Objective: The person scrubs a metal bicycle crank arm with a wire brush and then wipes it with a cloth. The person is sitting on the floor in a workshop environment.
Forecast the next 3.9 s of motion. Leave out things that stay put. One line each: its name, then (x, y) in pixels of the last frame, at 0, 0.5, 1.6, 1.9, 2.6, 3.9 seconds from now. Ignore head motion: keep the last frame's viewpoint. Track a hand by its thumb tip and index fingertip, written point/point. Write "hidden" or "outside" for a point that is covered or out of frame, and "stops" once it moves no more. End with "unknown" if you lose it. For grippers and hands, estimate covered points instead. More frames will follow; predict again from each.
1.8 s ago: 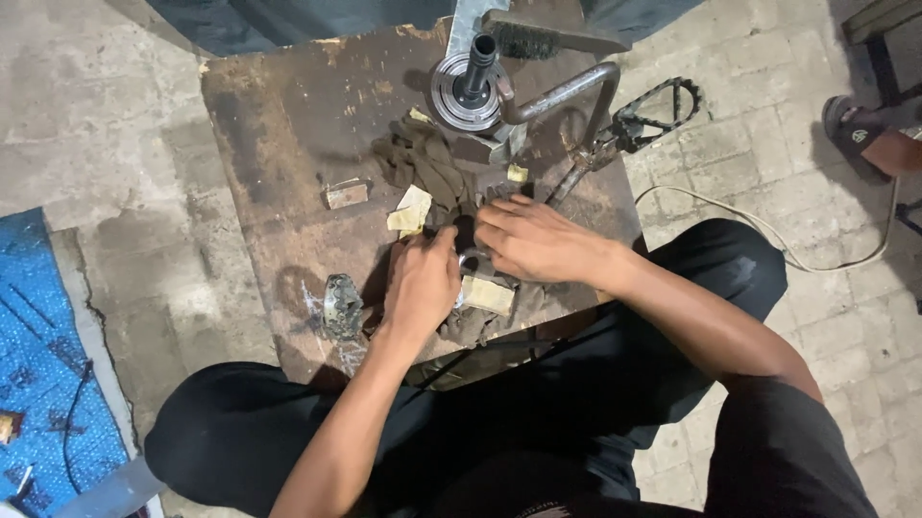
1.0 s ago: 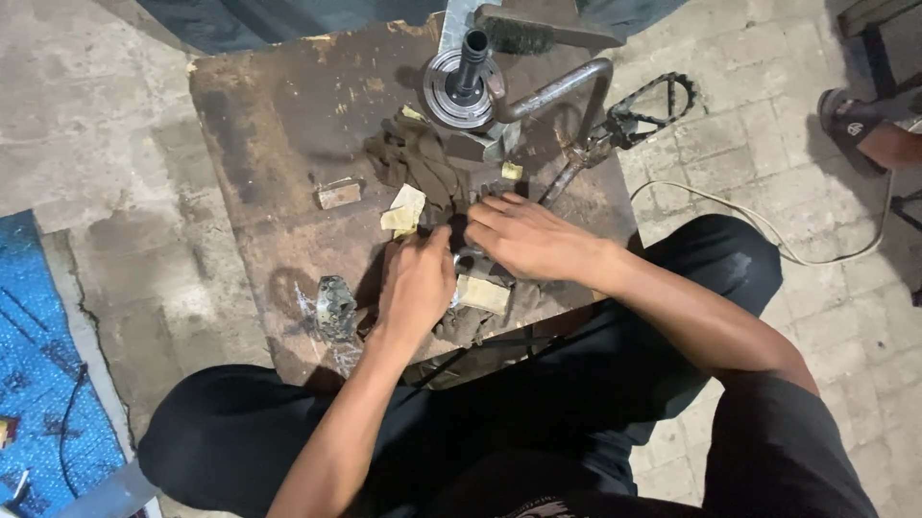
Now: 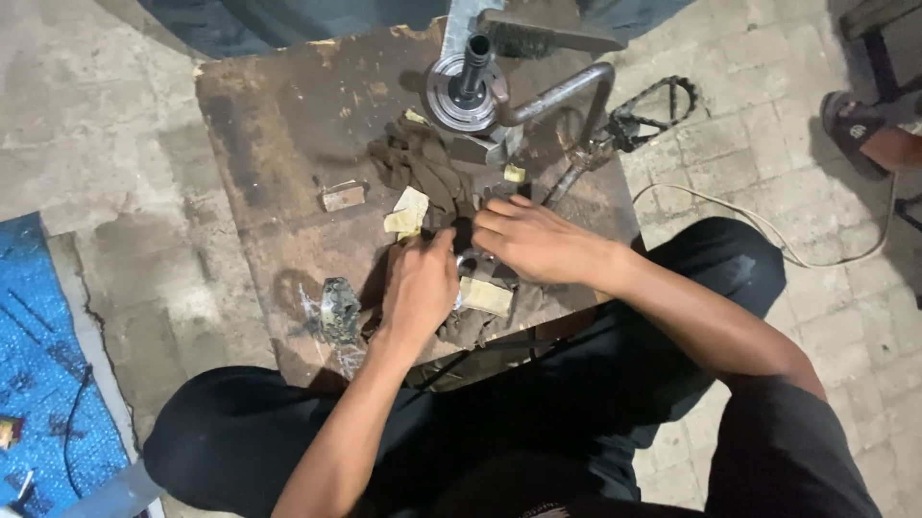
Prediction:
right hand: (490, 244)/(490, 240) (486, 242)/(483, 238) (480, 243)/(474, 241) (484, 245)/(479, 241) (487, 251)/(482, 244) (482, 239)/(471, 239)

